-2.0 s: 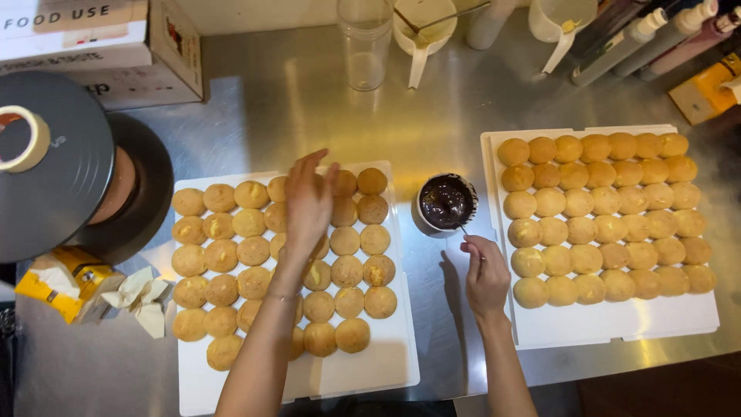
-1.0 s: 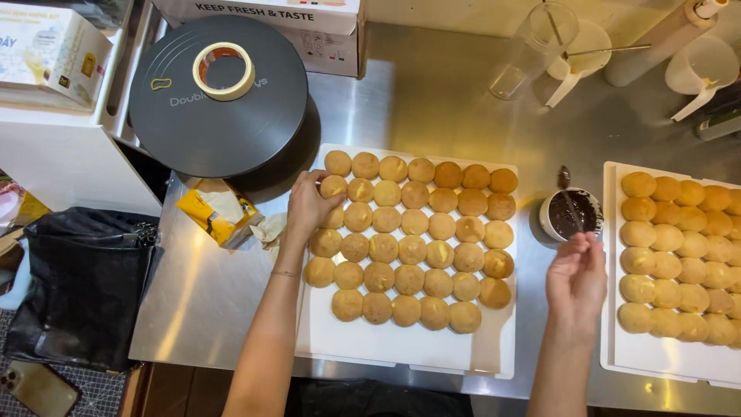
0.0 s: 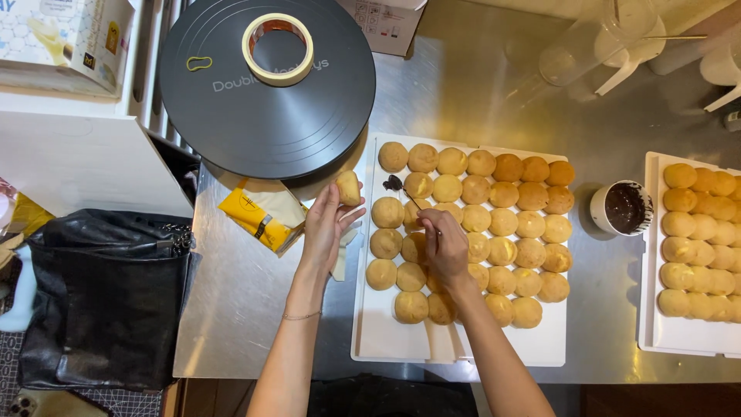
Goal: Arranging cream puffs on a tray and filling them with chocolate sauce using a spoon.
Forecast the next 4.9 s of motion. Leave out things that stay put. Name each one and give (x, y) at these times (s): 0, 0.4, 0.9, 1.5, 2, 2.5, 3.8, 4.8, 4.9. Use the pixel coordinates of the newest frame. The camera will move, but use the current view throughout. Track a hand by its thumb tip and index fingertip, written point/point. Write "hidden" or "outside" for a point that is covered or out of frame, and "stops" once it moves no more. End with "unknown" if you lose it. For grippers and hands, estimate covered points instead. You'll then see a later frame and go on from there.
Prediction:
long metal spoon: (409, 197) (433, 190) (492, 196) (689, 242) (666, 227) (663, 212) (399, 231) (537, 248) (560, 253)
golden cream puff: (347, 188) (360, 183) (387, 178) (378, 176) stops
golden cream puff: (388, 212) (388, 212) (388, 212) (388, 212) (384, 197) (378, 205) (333, 221) (380, 209) (379, 212)
left hand: (331, 186)/(351, 180) (348, 182)/(355, 174) (395, 180)/(379, 169) (390, 179)/(379, 173) (391, 206)/(365, 189) (392, 219)/(373, 192) (321, 217)/(344, 214) (379, 207)/(365, 200) (375, 206)/(362, 200)
right hand: (423, 217)/(423, 214) (478, 204)/(460, 203) (539, 223)/(522, 220) (739, 276)/(714, 265) (698, 246)/(677, 241) (668, 253)/(667, 244) (421, 258)/(417, 252) (590, 289)/(566, 279) (614, 294)/(590, 281)

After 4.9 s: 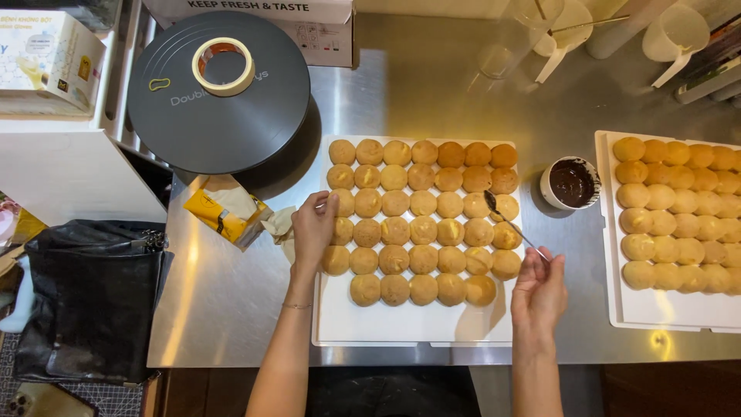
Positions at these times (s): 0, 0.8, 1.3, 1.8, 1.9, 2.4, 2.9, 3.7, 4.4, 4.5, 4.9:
long metal spoon: (515, 228) (572, 199) (572, 214) stops
golden cream puff: (340, 177) (326, 171) (318, 151) (431, 153) (478, 161) (624, 177) (654, 165) (644, 191) (637, 191) stops
golden cream puff: (342, 203) (321, 201) stops
golden cream puff: (660, 198) (660, 198) (660, 198) (660, 198) (660, 198) (640, 194) (649, 189) outside outside outside outside
left hand: (335, 196)/(326, 194) (339, 183)/(316, 158) (323, 154)/(313, 145) (437, 155)/(429, 146) (486, 164)/(472, 154) (654, 174)/(617, 160) (693, 167)/(661, 148) (658, 186)/(644, 170) (683, 225)/(671, 192) (683, 223)/(670, 189) (715, 230)/(714, 197)
right hand: (566, 259)/(544, 251) (594, 209)/(576, 201) (622, 251)/(632, 248) (675, 213)/(690, 206) (665, 203)/(687, 191) (638, 205)/(665, 179) (643, 200)/(679, 169) outside outside outside outside

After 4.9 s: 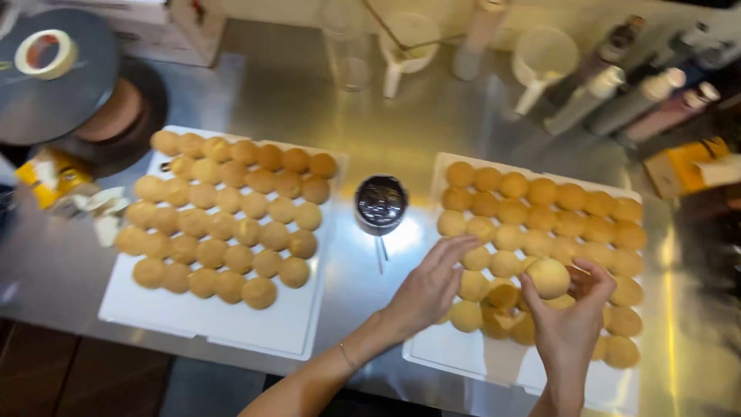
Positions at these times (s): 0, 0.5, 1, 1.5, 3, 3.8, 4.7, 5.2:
golden cream puff: (132, 241) (132, 241) (132, 241) (132, 241) (158, 165) stops
golden cream puff: (549, 278) (161, 200) (141, 153) (147, 174) (135, 241) stops
left hand: (462, 273)/(468, 237) (73, 242)/(47, 210) (97, 160)/(106, 147) (83, 222)/(91, 208) (137, 166)/(132, 155) (103, 260)/(91, 230) (114, 256)/(96, 228) (106, 255)/(89, 230)
right hand: (520, 276)/(576, 261) (130, 210)/(149, 169) (122, 161)/(123, 125) (109, 176)/(134, 149) (91, 243)/(120, 215) (133, 259)/(151, 249) (132, 257)/(141, 233) (133, 251)/(135, 231)

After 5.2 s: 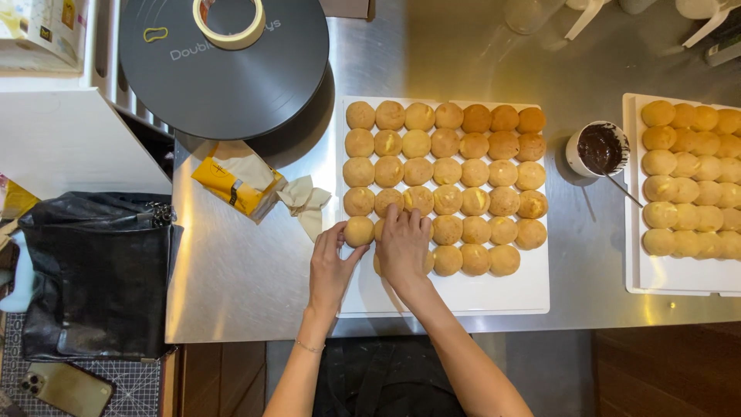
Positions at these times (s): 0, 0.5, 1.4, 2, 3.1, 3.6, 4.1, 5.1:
long metal spoon: (621, 188) (621, 188) (643, 166) (630, 157) (620, 201) (694, 186) (655, 167) (370, 218)
golden cream puff: (359, 171) (359, 171) (366, 163) (336, 165) (363, 169) (359, 174) stops
golden cream puff: (359, 202) (359, 202) (359, 202) (359, 202) (359, 202) (359, 202) (353, 201) (300, 210)
left hand: (364, 246)/(345, 222) (376, 190)/(353, 165) (378, 173)/(358, 154) (338, 167)/(334, 153) (377, 179)/(354, 157) (363, 179)/(339, 168) (366, 213)/(346, 193) (284, 213)/(307, 202)
right hand: (382, 237)/(390, 217) (616, 214)/(614, 218) (680, 186)/(662, 178) (636, 189)/(636, 187) (670, 250)/(650, 239) outside/(722, 226) (724, 215)/(697, 204) (387, 238)/(385, 235)

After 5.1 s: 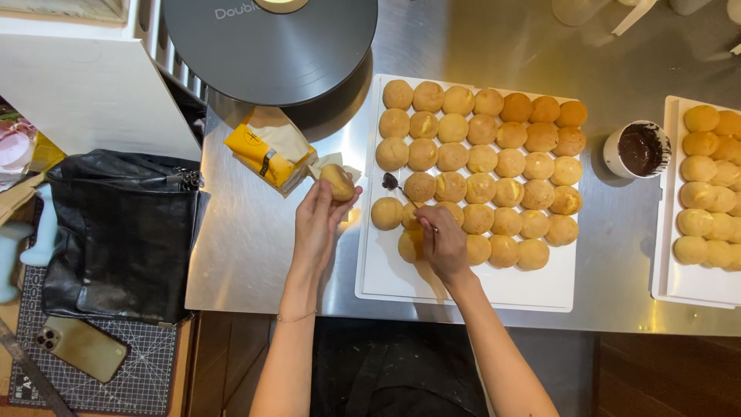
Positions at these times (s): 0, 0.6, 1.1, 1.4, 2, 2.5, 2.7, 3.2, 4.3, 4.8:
long metal spoon: (404, 196) (448, 191) (495, 183) (529, 190) (469, 213) (401, 231) (400, 232) (420, 227) (618, 224) (674, 186)
golden cream puff: (336, 182) (354, 175) (391, 180) (388, 184) (394, 181) stops
golden cream puff: (387, 213) (387, 213) (387, 213) (387, 213) (376, 220) (335, 213) (341, 211) (344, 207) (389, 217) (389, 208)
left hand: (322, 182)/(342, 175) (358, 178)/(351, 164) (408, 186)/(380, 166) (399, 186)/(370, 171) (393, 229)/(371, 206) (331, 213)/(338, 204) (339, 216)/(340, 200) (351, 215)/(342, 199) (397, 236)/(379, 204) (428, 251)/(407, 226)
right hand: (421, 217)/(420, 213) (506, 197)/(484, 198) (540, 205)/(525, 204) (582, 217)/(564, 214) (541, 234)/(514, 231) (414, 261)/(413, 253) (415, 261)/(415, 254) (440, 253)/(437, 249) (663, 265)/(643, 255) (683, 196)/(677, 192)

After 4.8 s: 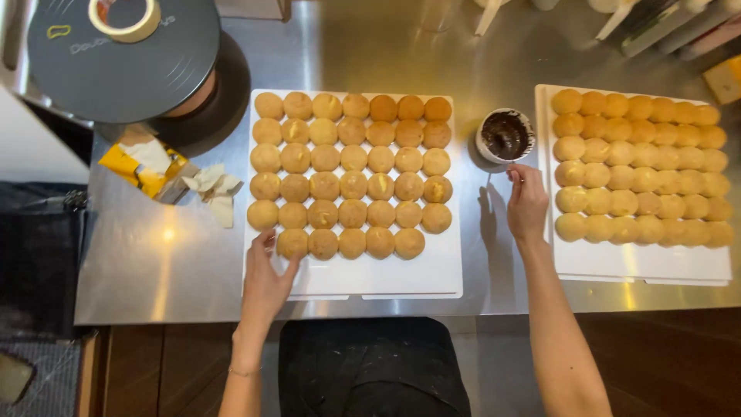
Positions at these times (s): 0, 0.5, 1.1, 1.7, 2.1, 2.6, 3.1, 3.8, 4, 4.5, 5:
long metal spoon: (509, 163) (527, 145) (372, 235) (289, 271) (321, 260) (354, 250) (491, 214) (508, 143) (524, 148) (541, 137) (328, 272)
golden cream puff: (293, 243) (285, 246) (232, 246) (213, 256) (223, 257) (279, 251) (288, 243) stops
golden cream puff: (323, 243) (323, 243) (323, 243) (323, 243) (323, 243) (323, 243) (323, 243) (313, 239) (314, 241) (252, 239) (181, 255)
left hand: (290, 252)/(266, 231) (301, 257)/(272, 232) (208, 250)/(241, 236) (208, 269)/(217, 249) (228, 274)/(218, 249) (286, 266)/(260, 237) (288, 260)/(268, 236) (326, 251)/(304, 225) (326, 250)/(303, 227) (224, 236)/(261, 219) (202, 267)/(170, 233)
right hand: (517, 171)/(514, 168) (562, 167)/(552, 160) (446, 253)/(426, 249) (304, 297)/(301, 293) (366, 282)/(354, 276) (382, 271)/(373, 269) (516, 246)/(506, 242) (529, 153)/(519, 153) (561, 170)/(546, 162) (542, 173)/(544, 164) (369, 290)/(359, 286)

